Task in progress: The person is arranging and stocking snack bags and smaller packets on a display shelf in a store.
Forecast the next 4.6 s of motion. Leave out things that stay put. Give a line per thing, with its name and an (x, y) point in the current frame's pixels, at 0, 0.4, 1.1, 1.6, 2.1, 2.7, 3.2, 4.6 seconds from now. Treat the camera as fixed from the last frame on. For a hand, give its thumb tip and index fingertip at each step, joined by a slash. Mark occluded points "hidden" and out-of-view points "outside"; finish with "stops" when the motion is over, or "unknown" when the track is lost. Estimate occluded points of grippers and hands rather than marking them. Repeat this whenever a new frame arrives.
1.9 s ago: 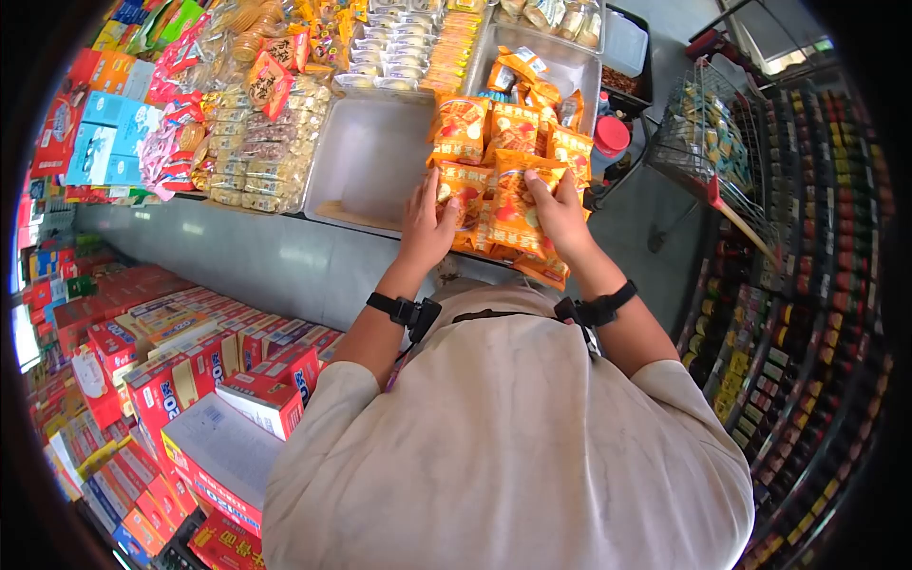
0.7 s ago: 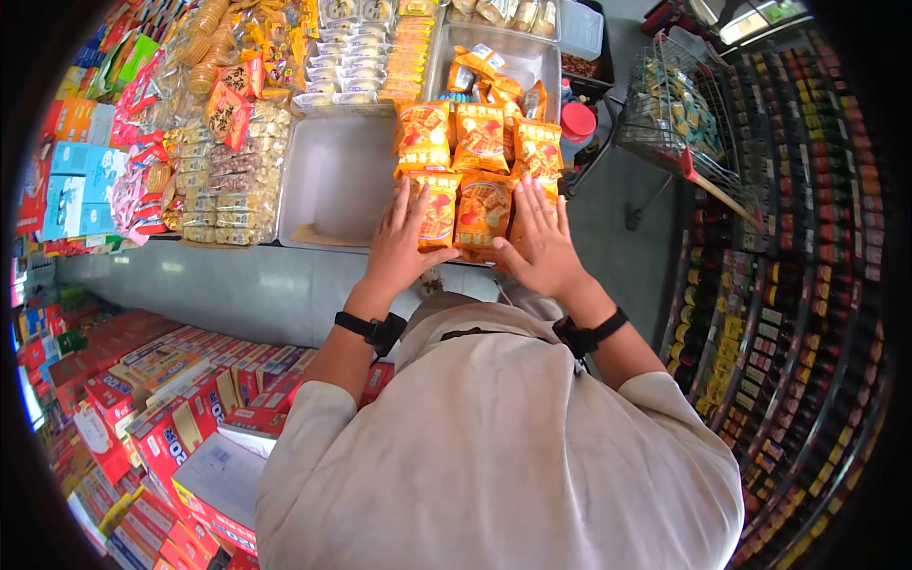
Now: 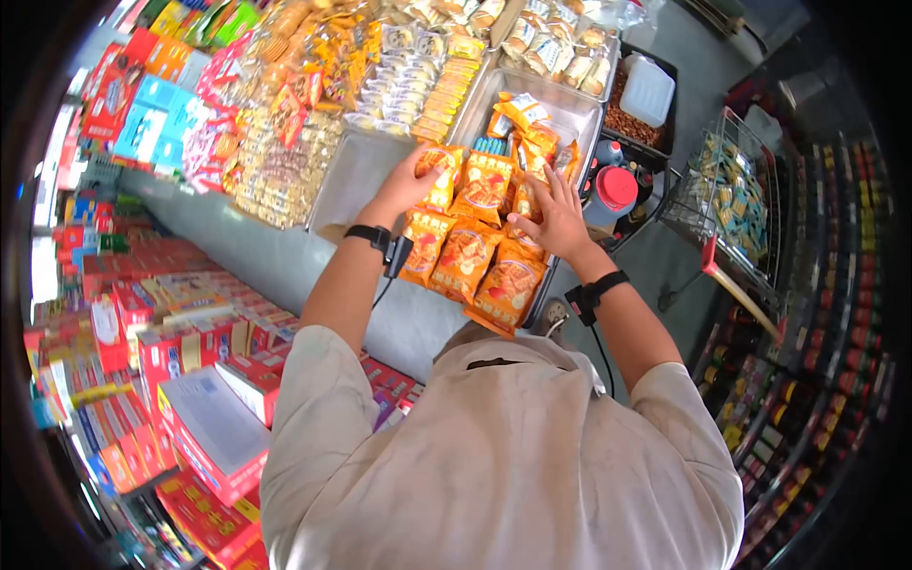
left hand: (439, 164)/(425, 140) (453, 177)/(447, 146) (479, 238)/(459, 201) (516, 319)/(521, 282) (507, 327)/(510, 297) (520, 327)/(514, 302) (564, 438)/(564, 437) (523, 430)/(525, 426)
right hand: (514, 215)/(533, 170) (504, 207)/(515, 173) (539, 216)/(545, 179) (534, 280)/(548, 261) (521, 255)/(529, 253) (560, 211)/(569, 218) (574, 366)/(581, 344) (594, 280)/(596, 274)

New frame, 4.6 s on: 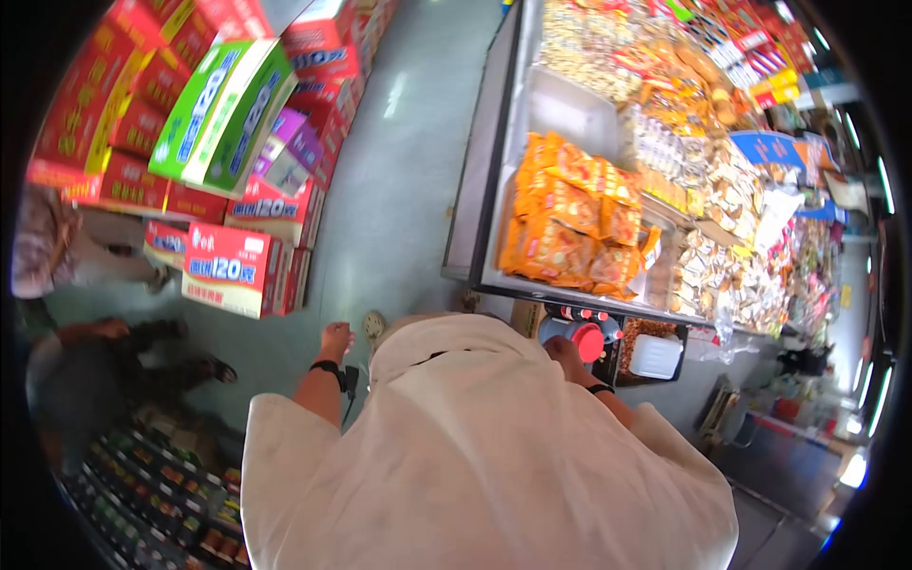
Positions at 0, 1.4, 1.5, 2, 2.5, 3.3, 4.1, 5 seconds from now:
orange snack bag: hidden (636, 249) (625, 255) (551, 257) (622, 241) (592, 248) (571, 251) (572, 249)
orange snack bag: hidden (714, 275) (714, 275) (624, 261) (691, 243) (624, 253) (639, 224) (627, 180)
left hand: (347, 322)/(349, 322) (654, 228)/(640, 220) (640, 238)/(628, 230) (552, 223)/(551, 225) (631, 207)/(635, 216) (591, 221)/(596, 225) (577, 223)/(576, 228) (582, 227)/(577, 225)
right hand: (551, 339)/(551, 339) (646, 288)/(675, 235) (662, 280)/(674, 239) (633, 261)/(641, 254) (680, 272)/(697, 249) (658, 269)/(658, 252) (641, 238)/(666, 221) (643, 203)/(652, 160)

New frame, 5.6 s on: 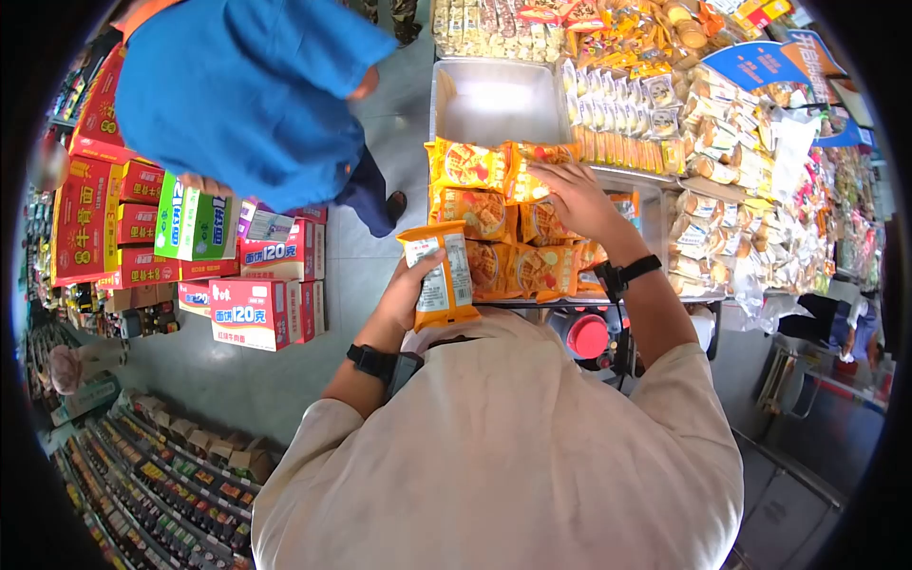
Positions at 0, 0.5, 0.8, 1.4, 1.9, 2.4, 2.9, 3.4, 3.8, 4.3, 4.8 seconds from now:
orange snack bag: (439, 275) (469, 263) (536, 245) (559, 245) (475, 273) (431, 296) (326, 309) (261, 312) (253, 312) (265, 308) (282, 310)
orange snack bag: (542, 172) (550, 190) stops
left hand: (439, 248)/(448, 240) (462, 221)/(484, 225) (531, 229)/(531, 216) (513, 239)/(526, 223) (487, 277)/(476, 249) (401, 296)/(406, 263) (293, 299)/(316, 280) (232, 300)/(254, 286) (225, 299)/(247, 285) (235, 300)/(256, 284) (249, 301)/(270, 285)
right hand: (557, 188)/(534, 165) (548, 244)/(552, 203) (550, 273)/(557, 242) (603, 269)/(603, 250) (548, 314)/(541, 314) (470, 292)/(487, 241) (352, 287)/(357, 275) (277, 290)/(278, 286) (269, 293)/(272, 290) (290, 288)/(293, 285) (310, 285)/(309, 288)

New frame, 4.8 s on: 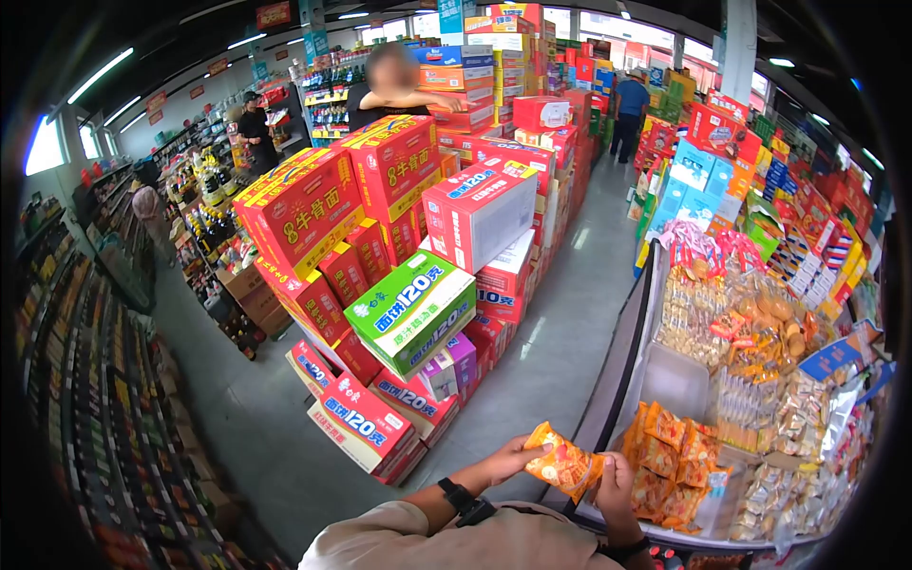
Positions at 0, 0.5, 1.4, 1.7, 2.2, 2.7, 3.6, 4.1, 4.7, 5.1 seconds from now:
orange snack bag: (566, 462) (564, 476) (597, 475) (620, 484) (658, 472) (684, 487) (665, 469) (658, 466) (597, 441) (563, 416)
left hand: (550, 443)/(559, 441) (544, 449)/(551, 448) (593, 478)/(597, 469) (609, 481)/(611, 467) (650, 467)/(648, 458) (678, 477)/(677, 473) (656, 463)/(648, 458) (649, 455)/(646, 455) (591, 428)/(597, 424) (549, 405)/(561, 401)
right hand: (609, 454)/(597, 456) (602, 464)/(595, 463) (632, 478)/(638, 465) (654, 469)/(657, 456) (740, 533)/(740, 529) outside (732, 455)/(730, 458) (674, 477)/(675, 471) (629, 438)/(627, 447) (601, 419)/(596, 430)

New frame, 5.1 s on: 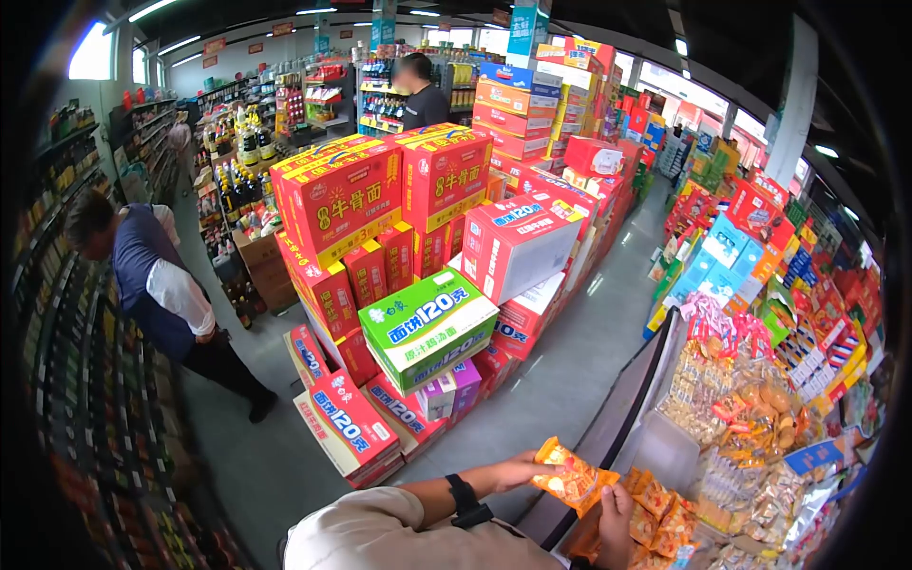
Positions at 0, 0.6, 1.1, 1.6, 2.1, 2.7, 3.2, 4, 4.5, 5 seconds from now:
orange snack bag: (574, 477) (546, 468) (557, 486) (638, 533) (676, 549) (675, 549) (661, 550) stops
orange snack bag: hidden hidden hidden hidden (688, 563) (688, 563) (661, 562) (699, 547) (666, 499) (659, 498)
left hand: (563, 464)/(572, 460) (532, 456)/(541, 455) (548, 463)/(550, 471) (636, 511)/(630, 519) (660, 551)/(669, 521) (659, 566)/(677, 545) (649, 541)/(660, 518) (682, 538)/(683, 524) (668, 495)/(661, 498) (656, 496)/(639, 481)
right hand: (606, 485)/(599, 494) (583, 472)/(573, 468) (594, 479)/(586, 491) (661, 539)/(648, 549) (681, 557)/(682, 554) (674, 553)/(691, 544) (658, 565)/(668, 562) (724, 536)/(715, 542) (687, 492)/(675, 504) (680, 505)/(679, 506)

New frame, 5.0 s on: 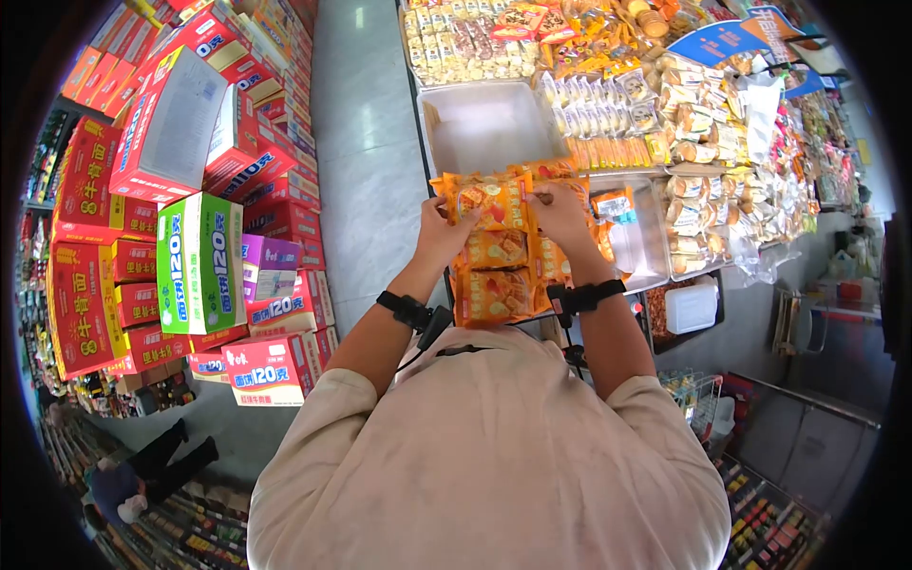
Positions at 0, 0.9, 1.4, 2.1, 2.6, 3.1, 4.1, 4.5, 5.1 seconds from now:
orange snack bag: (603, 239) (588, 255) (649, 241) (500, 281) (504, 265) (524, 262) (532, 281) stops
orange snack bag: hidden hidden (608, 258) (608, 258) (608, 258) (608, 258) (656, 248) (512, 241) (498, 228)
left hand: (477, 207)/(444, 200) (408, 285)/(401, 281) (532, 287)/(522, 257) (468, 275)/(484, 271) (471, 276)/(462, 289) (508, 291)/(518, 259) (540, 306)/(542, 273) (501, 244)/(491, 223) (489, 244)/(457, 209)
right hand: (529, 192)/(533, 191) (602, 221)/(604, 219) (687, 234)/(683, 239) (541, 257)/(537, 272) (550, 241)/(560, 239) (624, 244)/(628, 234) (656, 258)/(658, 243) (534, 234)/(533, 220) (594, 255)/(607, 245)

